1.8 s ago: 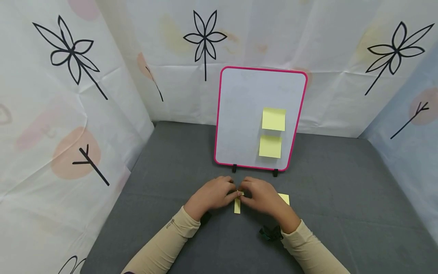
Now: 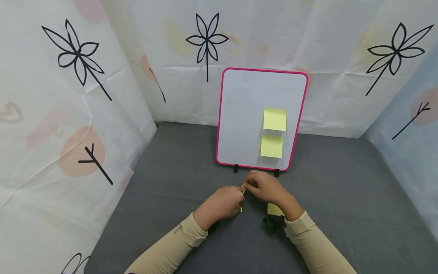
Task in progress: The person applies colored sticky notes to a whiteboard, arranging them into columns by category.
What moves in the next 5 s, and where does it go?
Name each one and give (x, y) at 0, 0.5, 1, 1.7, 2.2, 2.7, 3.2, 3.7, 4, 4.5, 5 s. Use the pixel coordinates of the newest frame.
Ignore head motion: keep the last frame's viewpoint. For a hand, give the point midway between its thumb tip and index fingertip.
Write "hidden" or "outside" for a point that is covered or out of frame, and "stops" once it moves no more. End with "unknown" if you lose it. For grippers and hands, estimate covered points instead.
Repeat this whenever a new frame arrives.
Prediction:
narrow yellow sticky note: (244, 188) (244, 172) (246, 152) (253, 112) (252, 109) (252, 109) (250, 110) (249, 109) (249, 111) stops
right hand: (243, 188) (248, 171) (252, 156) (258, 116) (255, 113) (254, 113) (252, 115) (252, 116) (252, 118) (254, 119) (249, 119)

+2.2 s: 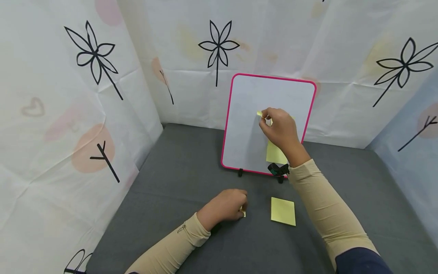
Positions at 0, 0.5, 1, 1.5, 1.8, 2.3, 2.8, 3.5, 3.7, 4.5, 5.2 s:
narrow yellow sticky note: (260, 114) (260, 114) (258, 115) (257, 114) (257, 116) (258, 119) (259, 117) hidden hidden (258, 122) (255, 124)
right hand: (263, 118) (262, 118) (260, 120) (260, 121) (260, 123) (262, 124) (256, 124) stops

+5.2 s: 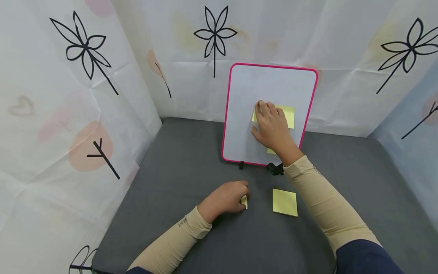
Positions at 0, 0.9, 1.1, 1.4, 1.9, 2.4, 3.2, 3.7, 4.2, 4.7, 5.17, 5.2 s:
narrow yellow sticky note: (255, 116) (254, 117) (254, 116) (255, 115) (256, 120) (257, 116) (258, 110) (258, 107) stops
left hand: (245, 205) (232, 194) (233, 193) (234, 193) (234, 194) (235, 194) (236, 194) (235, 194) (243, 156) (248, 127) (252, 128) (252, 128)
right hand: (255, 115) (254, 115) (254, 115) (254, 115) (257, 117) (255, 116) (256, 110) (258, 109) (259, 109) (259, 105) (263, 108) (263, 108)

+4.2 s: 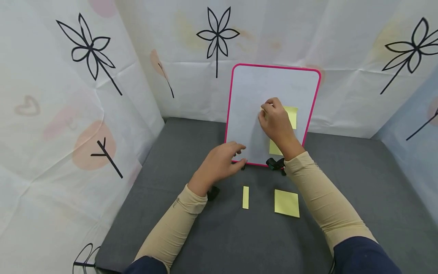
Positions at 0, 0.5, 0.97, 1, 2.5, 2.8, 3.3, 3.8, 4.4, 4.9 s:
left hand: (245, 156) (249, 128) (254, 128) (254, 128) (253, 126) (254, 126) (255, 120) (253, 113) stops

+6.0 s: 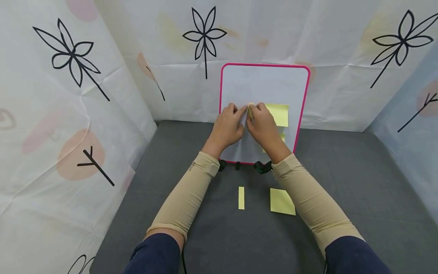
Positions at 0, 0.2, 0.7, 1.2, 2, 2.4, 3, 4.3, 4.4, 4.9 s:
narrow yellow sticky note pad: (242, 198) (242, 198) (242, 198) (242, 198) (242, 198) (242, 198) (241, 196) (242, 191) (241, 190) (241, 186)
narrow yellow sticky note: (250, 113) (250, 113) (248, 161) stops
left hand: (242, 114) (242, 114) (243, 117) (244, 133) (237, 182) (233, 191) (234, 196) (238, 199) (237, 196) (240, 192)
right hand: (248, 112) (248, 111) (248, 110) (250, 114) (245, 175) (241, 199) (239, 198) (241, 192) stops

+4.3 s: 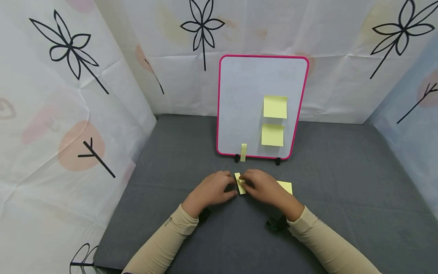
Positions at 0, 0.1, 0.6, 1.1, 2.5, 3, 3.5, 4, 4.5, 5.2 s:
narrow yellow sticky note: hidden hidden hidden hidden (243, 178) (242, 175) (244, 174) (246, 169) (246, 164) (251, 132)
right hand: (239, 184) (239, 184) (238, 183) (242, 182) (241, 180) (241, 177) (244, 174) (248, 166) (249, 159) (254, 131)

